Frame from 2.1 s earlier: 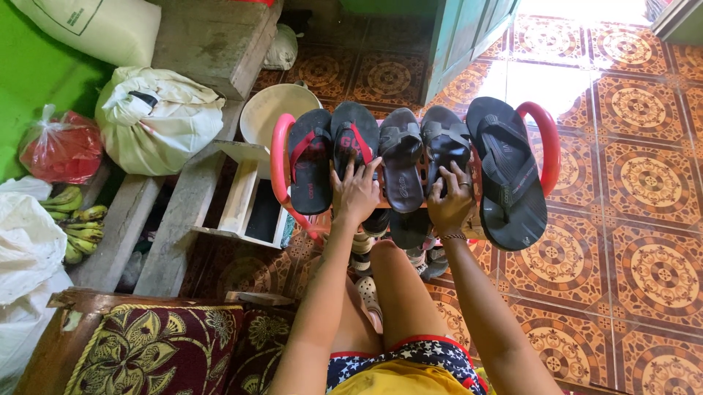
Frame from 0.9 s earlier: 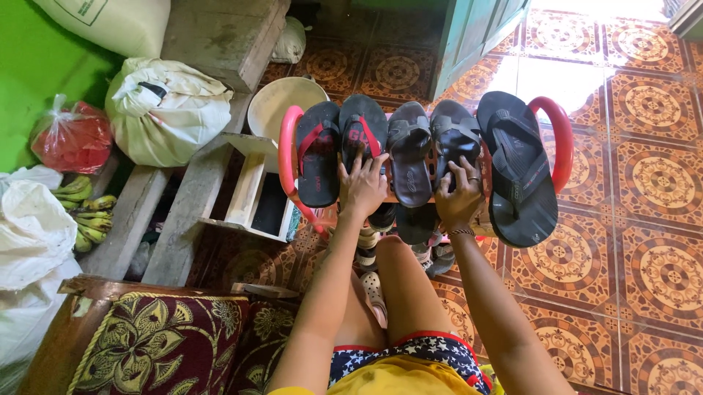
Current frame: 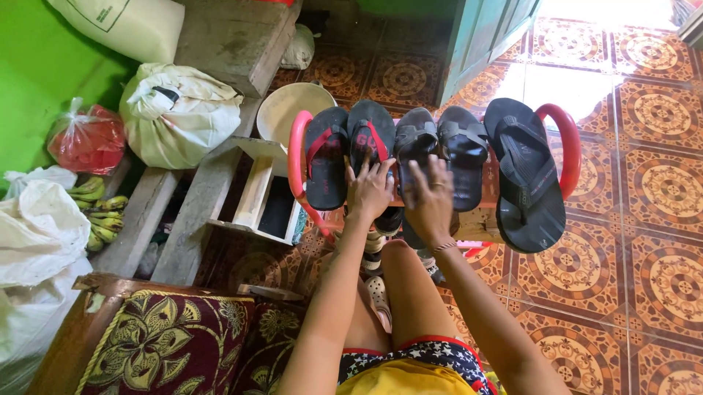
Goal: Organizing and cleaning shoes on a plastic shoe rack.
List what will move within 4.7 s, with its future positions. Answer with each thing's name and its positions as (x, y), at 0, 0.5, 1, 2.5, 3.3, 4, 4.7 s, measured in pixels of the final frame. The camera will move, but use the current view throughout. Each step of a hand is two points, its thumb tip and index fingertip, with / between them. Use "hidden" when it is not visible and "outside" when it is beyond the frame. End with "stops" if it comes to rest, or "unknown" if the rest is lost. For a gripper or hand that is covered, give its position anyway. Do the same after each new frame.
black flip-flop with red straps and red lettering: (370, 151) (369, 156) (369, 163) (375, 165) (371, 162) stops
left hand: (390, 178)/(392, 157) (369, 169)/(367, 155) (344, 178)/(335, 158) (362, 169)/(356, 151) (362, 171)/(363, 157) (364, 169)/(362, 159) (365, 164)/(360, 160)
right hand: (410, 184)/(416, 160) (377, 178)/(378, 153) (376, 171)/(381, 146) (387, 178)/(386, 148) (382, 171)/(382, 145) stops

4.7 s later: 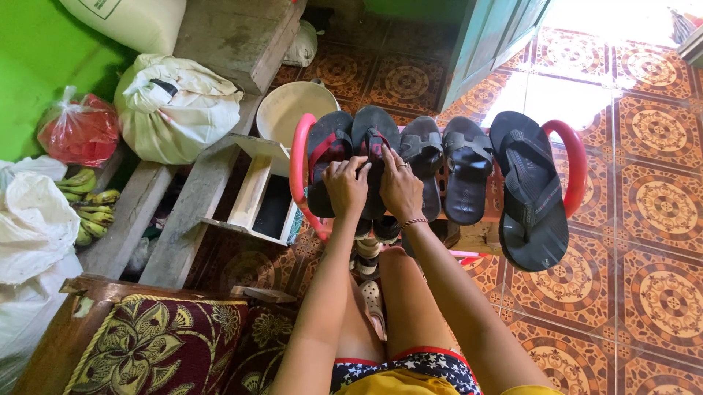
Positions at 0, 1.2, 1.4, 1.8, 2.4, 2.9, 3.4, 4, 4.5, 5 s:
left hand: (369, 163)/(364, 159) (372, 161)/(361, 165) (372, 163)/(362, 166) (360, 157)/(354, 161) (361, 157)/(355, 157) (364, 162)/(358, 159) (364, 160)/(358, 158) (359, 169)/(361, 168) (359, 155)/(353, 157) (364, 158)/(356, 137)

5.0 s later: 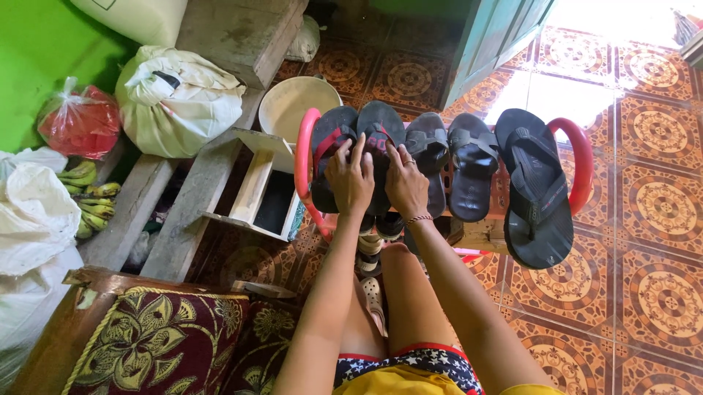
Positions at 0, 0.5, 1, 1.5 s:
right hand: (393, 165)/(389, 142) (394, 159)/(396, 138) (408, 160)/(405, 139) (403, 155)/(411, 140)

